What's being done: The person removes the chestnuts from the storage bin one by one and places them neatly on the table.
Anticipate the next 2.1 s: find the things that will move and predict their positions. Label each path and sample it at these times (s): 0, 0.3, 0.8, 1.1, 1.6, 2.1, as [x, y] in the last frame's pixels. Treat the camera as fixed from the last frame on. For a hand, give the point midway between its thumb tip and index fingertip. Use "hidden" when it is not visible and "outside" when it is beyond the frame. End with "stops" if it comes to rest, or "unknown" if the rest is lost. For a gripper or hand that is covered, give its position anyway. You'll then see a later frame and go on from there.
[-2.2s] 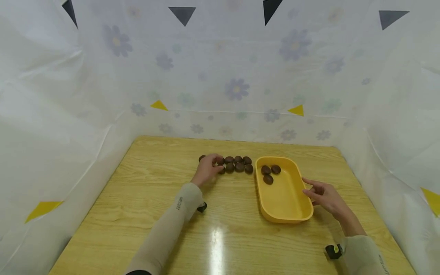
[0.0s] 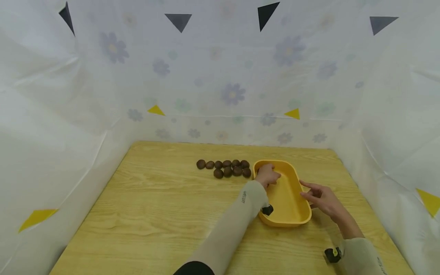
brown chestnut: hidden [279, 179] [282, 178] [285, 175] [284, 171] [276, 168]
left hand: [281, 172] [282, 181] [288, 182] [291, 179] [290, 173] [282, 170]

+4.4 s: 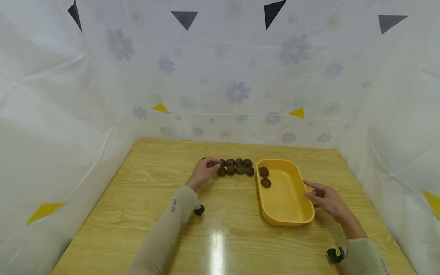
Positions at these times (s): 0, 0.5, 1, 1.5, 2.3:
left hand: [223, 164] [218, 169] [218, 172] [216, 170] [220, 164]

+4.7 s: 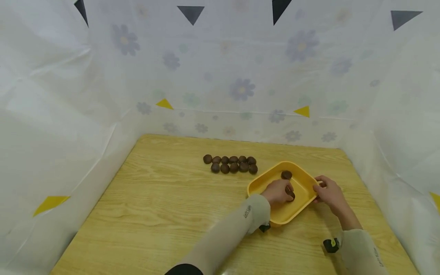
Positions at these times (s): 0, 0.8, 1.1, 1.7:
brown chestnut: [290, 192] [294, 197] [295, 193] [279, 180]
left hand: [295, 196] [300, 198] [301, 194] [283, 180]

